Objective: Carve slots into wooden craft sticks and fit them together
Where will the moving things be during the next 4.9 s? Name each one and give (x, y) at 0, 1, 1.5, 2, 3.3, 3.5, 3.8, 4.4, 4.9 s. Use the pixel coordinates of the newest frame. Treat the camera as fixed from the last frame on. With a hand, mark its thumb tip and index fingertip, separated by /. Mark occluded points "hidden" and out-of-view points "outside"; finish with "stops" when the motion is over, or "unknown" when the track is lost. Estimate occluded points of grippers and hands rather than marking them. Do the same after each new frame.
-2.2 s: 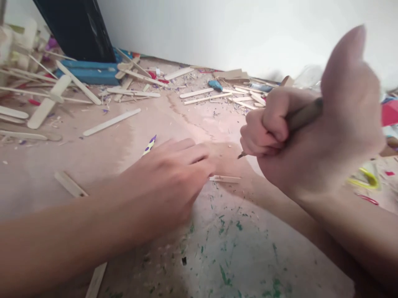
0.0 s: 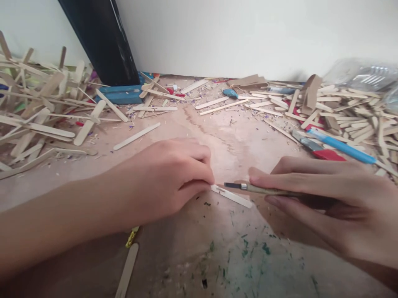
wooden-handled carving chisel: (269, 190) (257, 192) (254, 192) (255, 193) (253, 193) (254, 192) (250, 195) (253, 194) (249, 195)
craft stick with marked slot: (229, 195) (225, 193) (223, 194) (223, 195) (220, 194) stops
left hand: (207, 177)/(201, 196) (202, 184)/(201, 197) (200, 181)/(198, 197) (200, 181)/(196, 193) (204, 180)/(200, 190) (205, 178)/(199, 188) (203, 178)/(199, 192) (203, 180)/(197, 189) (204, 181)/(194, 187)
right hand: (271, 203)/(244, 187) (261, 205)/(236, 193) (266, 199)/(239, 191) (259, 203)/(236, 191) (259, 202)/(239, 187) (260, 198)/(239, 184) (261, 201)/(232, 181) (263, 207)/(240, 187) (246, 195)/(235, 188)

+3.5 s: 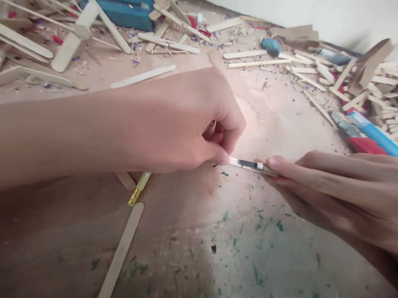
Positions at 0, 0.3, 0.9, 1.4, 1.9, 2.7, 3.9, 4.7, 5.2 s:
wooden-handled carving chisel: (282, 171) (282, 172) (284, 172) (278, 173) (277, 171) (274, 169) (303, 184) (289, 187) (287, 189)
craft stick with marked slot: (248, 166) (248, 166) (249, 167) (247, 167) (247, 166) (244, 164) (240, 177) stops
left hand: (232, 144)/(216, 158) (231, 145)/(218, 162) (231, 147)/(214, 158) (230, 148)/(211, 155) (229, 148)/(211, 156) (227, 144)/(212, 154) (247, 200)/(230, 164) (246, 200)/(225, 171) (245, 205)/(222, 177)
right hand: (284, 178)/(265, 160) (289, 181)/(266, 153) (295, 187)/(267, 163) (271, 172)/(263, 163) unknown

